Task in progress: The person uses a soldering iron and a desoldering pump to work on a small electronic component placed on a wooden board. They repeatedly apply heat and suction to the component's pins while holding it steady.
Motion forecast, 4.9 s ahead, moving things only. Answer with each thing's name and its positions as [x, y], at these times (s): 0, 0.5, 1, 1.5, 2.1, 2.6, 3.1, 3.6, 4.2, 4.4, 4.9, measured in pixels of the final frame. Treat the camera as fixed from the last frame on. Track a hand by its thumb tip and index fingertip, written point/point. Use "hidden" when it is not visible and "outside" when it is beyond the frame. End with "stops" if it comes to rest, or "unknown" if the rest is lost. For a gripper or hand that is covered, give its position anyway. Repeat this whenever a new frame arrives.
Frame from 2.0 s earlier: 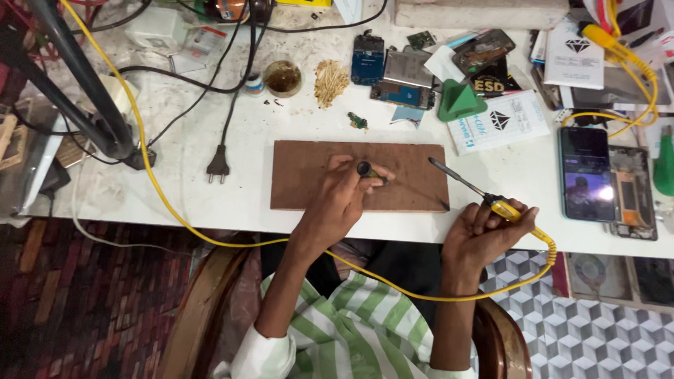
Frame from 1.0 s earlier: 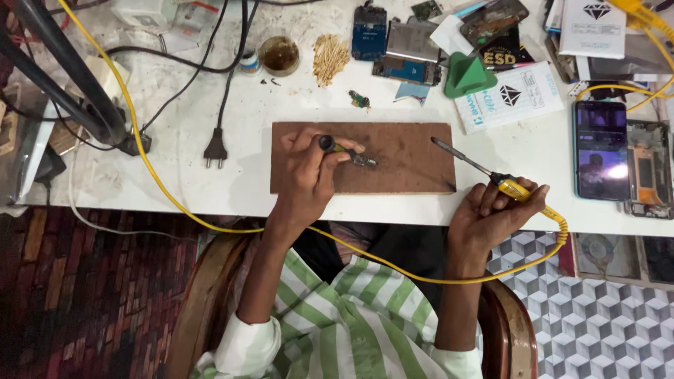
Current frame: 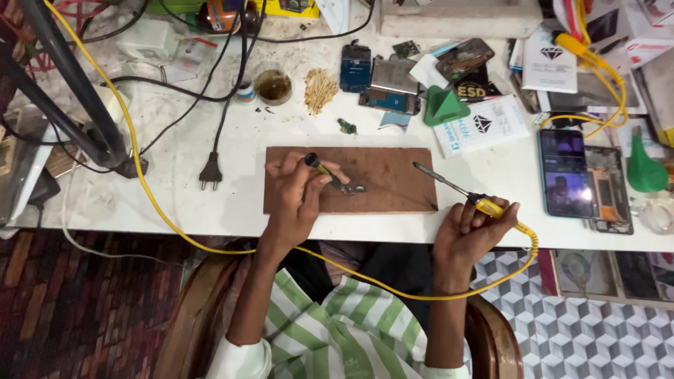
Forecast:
yellow soldering iron: [484, 205] [488, 214] [464, 209] [456, 210] [449, 213] [447, 211] [450, 209] [447, 209] [444, 221] stops
left hand: [327, 173]/[336, 169] [316, 163]/[326, 160] [322, 167]/[331, 161] [325, 168]/[332, 167] [331, 174]/[335, 175] [332, 172]/[336, 175] [328, 173]/[334, 177] [327, 175]/[331, 176] [322, 172]/[330, 165] [322, 174]/[330, 173] [325, 175]/[333, 173]
right hand: [521, 211]/[496, 206] [537, 217]/[505, 215] [505, 208]/[479, 212] [498, 208]/[470, 210] [490, 205]/[466, 213] [488, 199]/[462, 209] [488, 200]/[465, 208] [483, 207]/[470, 210] [483, 217]/[459, 225] [486, 215]/[467, 220] [486, 217]/[465, 222]

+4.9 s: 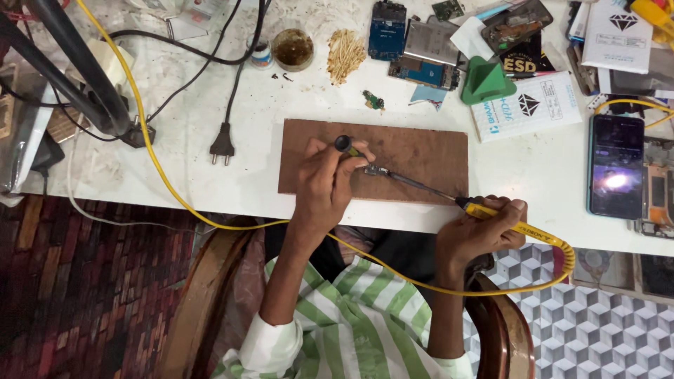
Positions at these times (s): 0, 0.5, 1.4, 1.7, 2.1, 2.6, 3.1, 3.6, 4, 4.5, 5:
yellow soldering iron: [475, 208] [470, 205] [461, 189] [455, 177] [453, 167] [450, 180] [464, 173] [459, 177] [464, 169] [547, 205] [502, 192]
slim black and green hand tool: [353, 152] [360, 155] [364, 159] [361, 158] [357, 156] [357, 154] [357, 147] [353, 149] [350, 139] [346, 133] [336, 136]
left hand: [351, 153]/[361, 151] [355, 158]/[366, 158] [357, 158]/[367, 157] [355, 158]/[364, 153] [352, 155]/[362, 146] [349, 151]/[358, 147] [353, 148]/[362, 140] [350, 150]/[359, 145] [352, 146]/[358, 143] [346, 145]/[349, 142] [342, 142]/[345, 141]
right hand: [522, 207]/[496, 209] [517, 199]/[481, 204] [470, 179]/[469, 194] [458, 163]/[467, 164] [442, 156]/[447, 157] [438, 181]/[450, 172] [460, 175]/[472, 166] [448, 180]/[461, 172] [451, 174]/[461, 173] [575, 222]/[566, 217] [558, 204]/[516, 197]

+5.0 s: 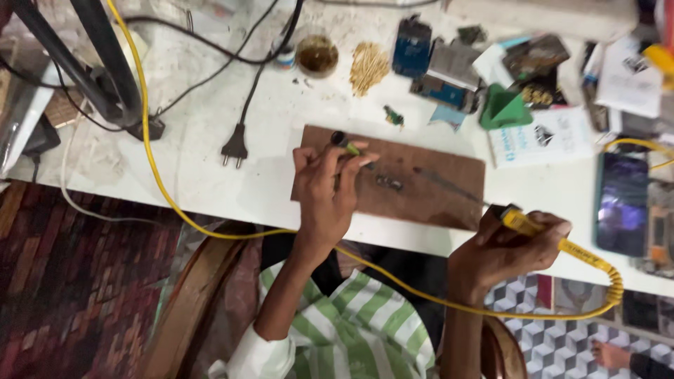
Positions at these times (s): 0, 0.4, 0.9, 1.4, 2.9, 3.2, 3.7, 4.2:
yellow soldering iron: [512, 218] [503, 234] [501, 228] [493, 224] [490, 224] [523, 250] [493, 247] [498, 227]
slim black and green hand tool: [351, 149] [343, 149] [344, 150] [357, 159] [365, 168] [362, 170] [373, 175] [375, 177]
left hand: [357, 156]/[359, 155] [353, 154]/[357, 157] [351, 157]/[354, 162] [358, 163]/[363, 160] [367, 169]/[371, 168] [364, 173]/[368, 172] [367, 177]/[377, 174] [360, 174]/[380, 170]
right hand: [569, 234]/[524, 224] [560, 249]/[522, 236] [562, 237]/[517, 230] [543, 233]/[506, 228] [544, 250]/[507, 214] [520, 272]/[540, 255] [514, 261]/[511, 252] [526, 233]/[511, 226]

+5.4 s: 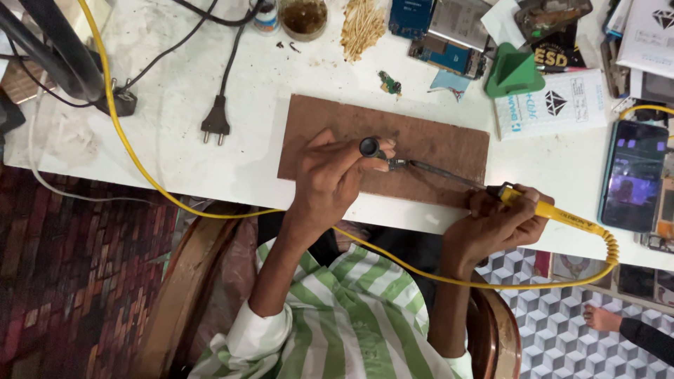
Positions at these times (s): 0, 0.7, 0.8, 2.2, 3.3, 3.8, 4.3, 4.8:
yellow soldering iron: [510, 196] [509, 194] [506, 193] [480, 207] [408, 15] [358, 30] [350, 37] [354, 36]
left hand: [361, 150]/[384, 143] [362, 154]/[380, 145] [362, 155]/[380, 146] [360, 153]/[379, 149] [372, 153]/[381, 143] [364, 154]/[381, 144] [371, 159]/[386, 151] [363, 157]/[383, 146]
right hand: [535, 193]/[515, 195] [534, 193]/[516, 194] [534, 192]/[516, 195] [511, 202]/[500, 210] [407, 30]/[409, 9] [363, 54]/[359, 27] [358, 62]/[350, 35] [364, 56]/[357, 28]

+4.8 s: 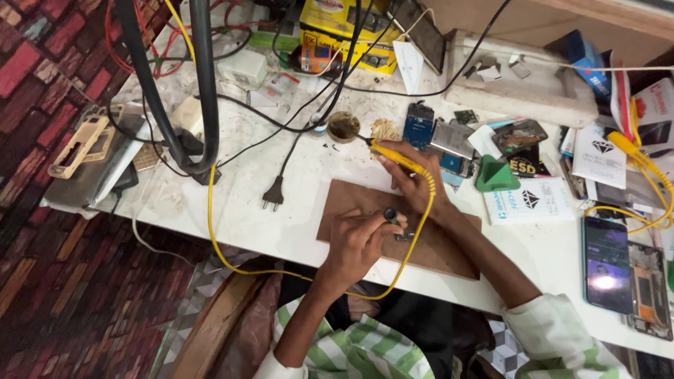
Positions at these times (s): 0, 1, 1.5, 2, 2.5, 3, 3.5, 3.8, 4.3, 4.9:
yellow soldering iron: [379, 147] [495, 279] [495, 268] [495, 269] [495, 272] [490, 270] [482, 262] [479, 248] [519, 273] [516, 265]
right hand: [385, 159]/[381, 143] [528, 277]/[506, 277] [531, 271]/[508, 273] [530, 270]/[507, 275] [526, 270]/[506, 275] [521, 270]/[498, 276] [510, 251]/[495, 267] [496, 231]/[485, 249] [556, 276]/[533, 279] [535, 280]/[534, 272]

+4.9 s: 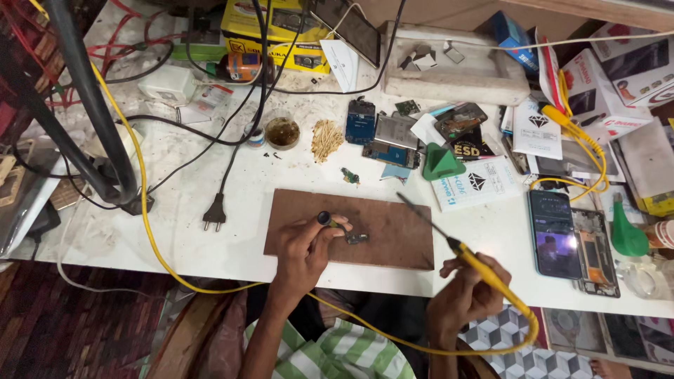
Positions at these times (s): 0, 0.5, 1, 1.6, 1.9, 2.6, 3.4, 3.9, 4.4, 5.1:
yellow soldering iron: [464, 253] [449, 263] [446, 265] [448, 264] [447, 267] [423, 261] [456, 247] [451, 262] [440, 261] [436, 269]
right hand: [481, 266]/[482, 257] [466, 282]/[468, 265] [478, 267]/[456, 269] [483, 268]/[461, 266] [479, 267]/[459, 268] [443, 249]/[436, 263] [488, 251]/[469, 251] [485, 261]/[465, 262] [472, 256]/[454, 260] [464, 262]/[453, 268]

